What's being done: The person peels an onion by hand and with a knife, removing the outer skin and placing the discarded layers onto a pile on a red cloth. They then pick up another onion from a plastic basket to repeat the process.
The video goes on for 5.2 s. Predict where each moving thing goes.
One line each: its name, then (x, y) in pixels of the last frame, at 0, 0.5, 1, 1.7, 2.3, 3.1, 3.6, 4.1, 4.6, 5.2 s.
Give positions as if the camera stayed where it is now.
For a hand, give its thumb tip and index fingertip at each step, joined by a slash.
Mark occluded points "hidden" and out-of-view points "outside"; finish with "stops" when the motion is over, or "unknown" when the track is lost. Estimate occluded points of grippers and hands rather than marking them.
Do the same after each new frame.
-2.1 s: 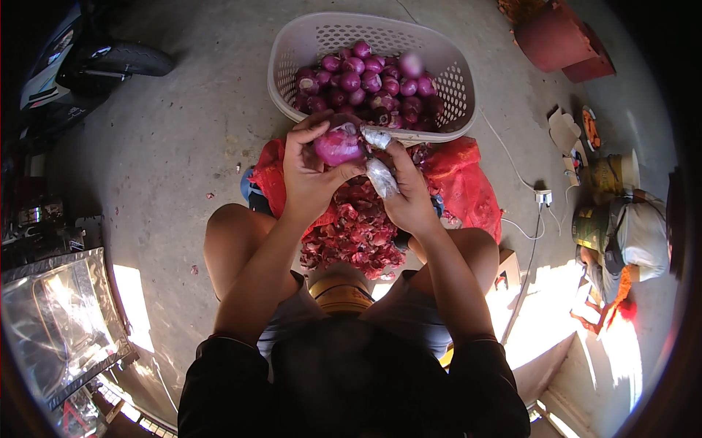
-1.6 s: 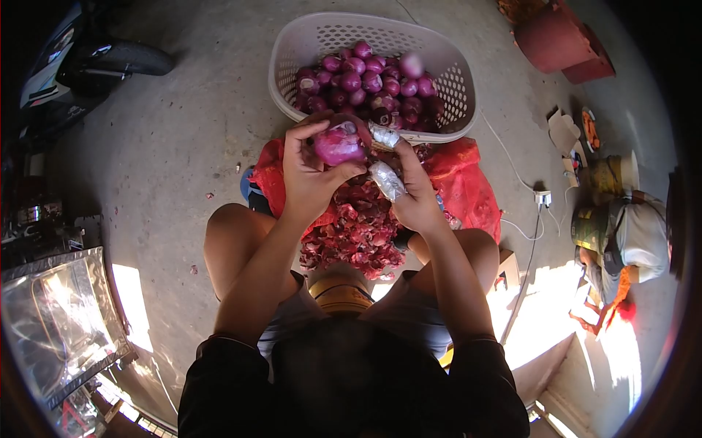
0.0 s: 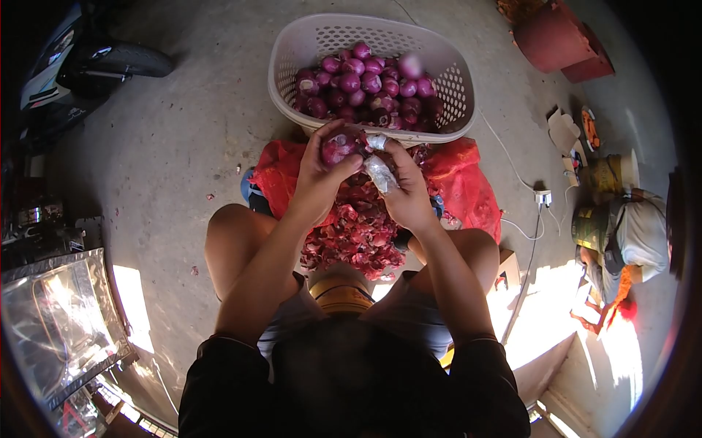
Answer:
large peeled red onion: (338, 148) (338, 138) (327, 130) (342, 146) (341, 147) (335, 139) (339, 143) (337, 144) (336, 144) (317, 140)
small blue-handled knife: hidden hidden hidden (375, 161) (389, 142) (382, 144) (375, 152) (368, 148) hidden hidden
left hand: (359, 161)/(340, 122) (332, 144)/(322, 114) (316, 137)/(311, 107) (359, 166)/(343, 117) (349, 168)/(337, 118) (343, 159)/(318, 115) (354, 166)/(332, 121) (355, 164)/(330, 122) (338, 167)/(318, 122) (313, 149)/(315, 119)
right hand: (371, 170)/(372, 143) (396, 150)/(396, 128) (416, 143)/(417, 126) (380, 187)/(381, 149) (389, 161)/(389, 133) (382, 160)/(384, 134) (363, 172)/(372, 136) (367, 165)/(373, 137) (392, 142)/(392, 126) (386, 149)/(390, 128)

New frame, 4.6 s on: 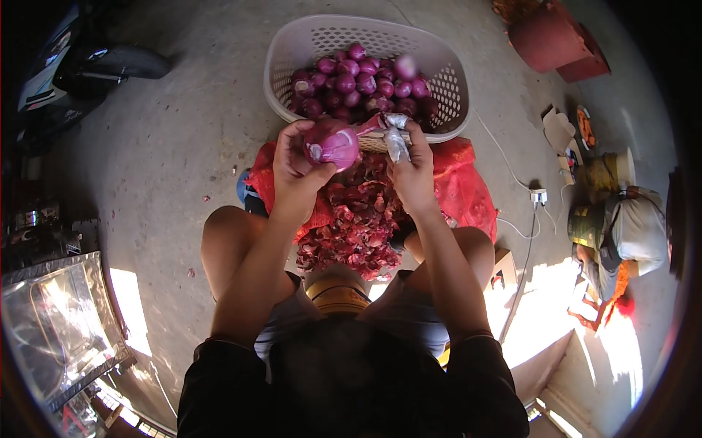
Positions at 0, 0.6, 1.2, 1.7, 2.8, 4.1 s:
large peeled red onion: (331, 145) (313, 141) (314, 139) (331, 145) (340, 158) (329, 145)
small blue-handled knife: hidden hidden (361, 170) (364, 158) hidden (377, 147)
left hand: (334, 168)/(314, 123) (309, 150)/(311, 120) (292, 133)/(320, 120) (308, 143)/(330, 129) (302, 142)/(343, 135) (306, 139)/(325, 127)
right hand: (387, 142)/(387, 126) (382, 149)/(385, 128) (358, 188)/(365, 143) (350, 177)/(363, 136) (382, 157)/(390, 128) (371, 162)/(383, 125)

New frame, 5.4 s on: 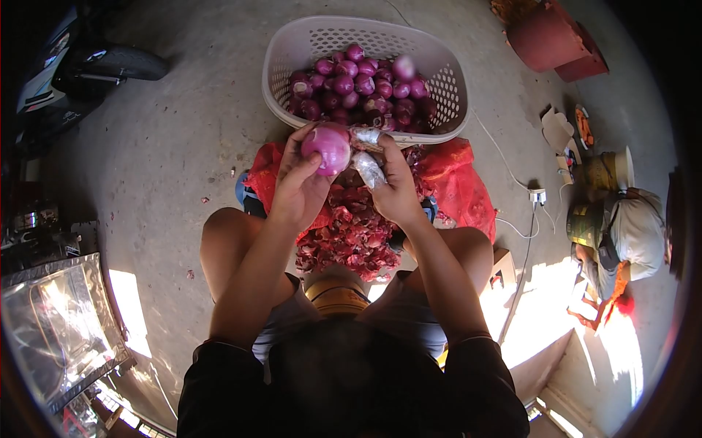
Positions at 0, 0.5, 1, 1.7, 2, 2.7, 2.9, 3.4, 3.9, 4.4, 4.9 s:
large peeled red onion: (327, 148) (330, 157) (332, 161) (334, 158) (336, 153) (325, 150) (322, 148) (313, 143) (327, 151) (328, 155) (332, 154)
small blue-handled knife: (366, 149) (371, 169) (369, 168) (371, 160) (378, 146) (373, 156) (371, 153) (361, 158) (352, 163) (353, 157) hidden
left hand: (316, 156)/(312, 123) (350, 178)/(328, 127) (348, 182)/(338, 133) (344, 180)/(331, 131) (348, 182)/(330, 130) (345, 178)/(315, 124) (338, 166)/(309, 122) (318, 153)/(304, 121) (323, 157)/(320, 130) (315, 159)/(322, 138) (319, 158)/(325, 135)
right hand: (359, 167)/(362, 136) (366, 188)/(371, 144) (364, 189)/(364, 151) (367, 176)/(369, 141) (375, 161)/(376, 135) (365, 172)/(368, 139) (363, 169)/(365, 141) (375, 173)/(381, 136) (351, 180)/(359, 139) (350, 176)/(357, 143) (376, 154)/(379, 131)

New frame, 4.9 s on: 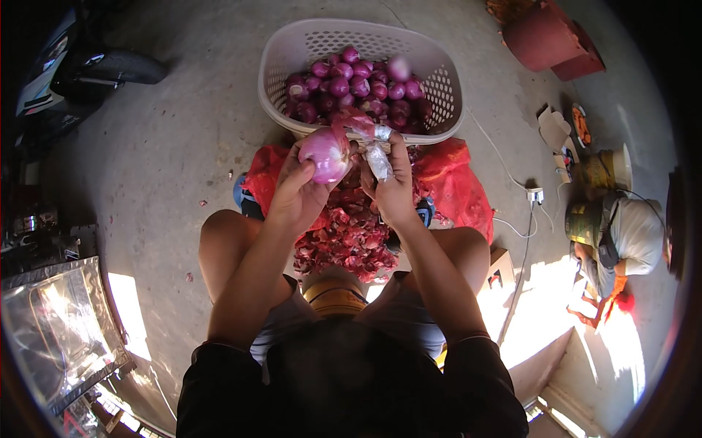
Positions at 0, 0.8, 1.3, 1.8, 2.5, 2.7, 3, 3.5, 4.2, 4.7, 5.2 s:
large peeled red onion: (326, 155) (323, 152) (323, 153) (327, 155) (321, 155) (319, 156) (320, 158) (317, 157) (316, 151) (320, 154) (313, 148)
small blue-handled knife: hidden hidden hidden hidden (349, 161) (348, 160) (348, 160) (348, 160) (349, 159) (348, 152) (366, 149)
left hand: (313, 159)/(319, 136) (318, 163)/(315, 131) (323, 168)/(313, 129) (320, 166)/(320, 132) (299, 164)/(320, 129) (302, 165)/(323, 133) (301, 162)/(325, 132) (284, 162)/(319, 131) (296, 148)/(321, 127) (294, 148)/(328, 128) (289, 148)/(310, 122)
right hand: (370, 154)/(373, 132) (357, 172)/(363, 135) (349, 173)/(354, 137) (355, 165)/(358, 138) (344, 180)/(352, 139) (345, 177)/(351, 137) (348, 172)/(352, 142) (370, 154)/(370, 130) (345, 179)/(358, 138) (345, 172)/(350, 142) (364, 165)/(379, 130)

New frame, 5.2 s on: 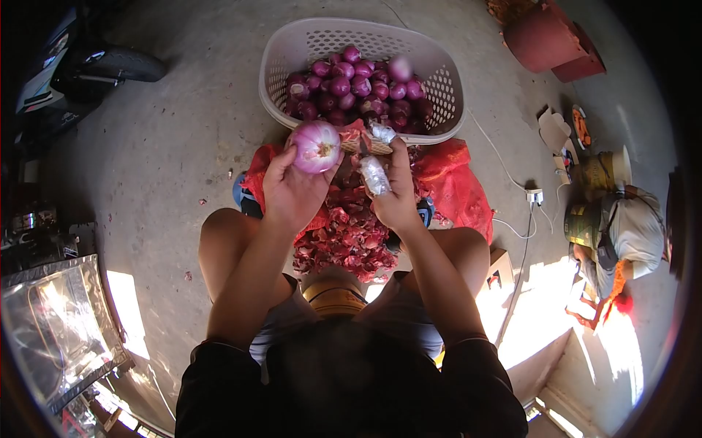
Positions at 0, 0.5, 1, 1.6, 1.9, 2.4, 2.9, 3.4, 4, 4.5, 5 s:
large peeled red onion: (315, 147) (334, 157) (324, 149) (345, 106) (414, 98) stops
small blue-handled knife: (367, 149) (366, 152) (366, 154) (376, 149) (386, 158) (392, 164) hidden hidden hidden (380, 185) (381, 169)
left hand: (291, 147)/(311, 121) (346, 183)/(325, 126) (334, 169)/(314, 128) (328, 121)/(315, 105) (289, 130)/(286, 124) (273, 197)/(271, 198) (307, 169)/(311, 168) (320, 168)/(322, 169) (315, 197)/(311, 196) (304, 206)/(300, 194) (359, 192)/(365, 161)
right hand: (365, 164)/(381, 129) (365, 169)/(364, 139) (367, 173)/(375, 140) (378, 171)/(383, 140) (380, 174)/(386, 143) (385, 176)/(393, 149) (357, 195)/(363, 170) (360, 198)/(365, 173) (365, 196)/(369, 171) (373, 196)/(375, 169) (396, 187)/(393, 156)

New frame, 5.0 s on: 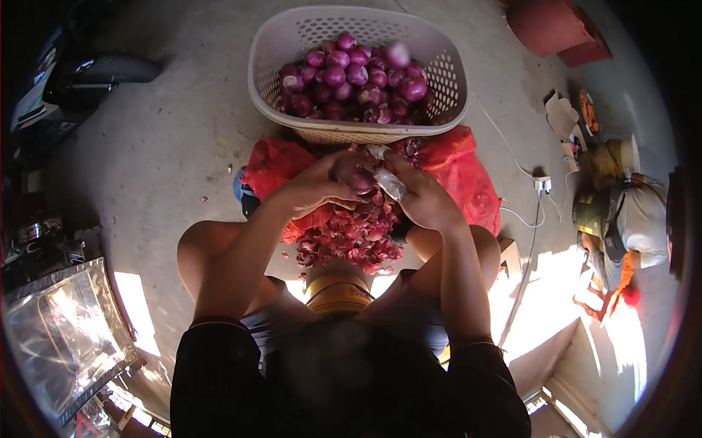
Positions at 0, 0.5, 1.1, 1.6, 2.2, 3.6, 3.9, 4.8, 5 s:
dark unpeeled red onion: (354, 173) (359, 166) (345, 177) (338, 183) (339, 178) (346, 144) (351, 148) (358, 162) (354, 159)
small blue-handled knife: (377, 166) (387, 174) (371, 179) (365, 179) (361, 167) (375, 170) (381, 160) stops
left hand: (354, 193)/(361, 158) (341, 169)/(361, 148) (324, 169)/(346, 145) (318, 162)/(347, 148) (316, 155)/(347, 143) (312, 130)/(351, 131) (323, 138)/(355, 134) (332, 152)/(359, 143) (332, 149)/(360, 137)
right hand: (394, 186)/(390, 152) (380, 192)/(382, 150) (366, 200)/(366, 169) (366, 197)/(361, 173) (361, 180)/(361, 164) (362, 190)/(381, 135) (371, 191)/(387, 142) (380, 181)/(386, 149) (375, 182)/(381, 151)

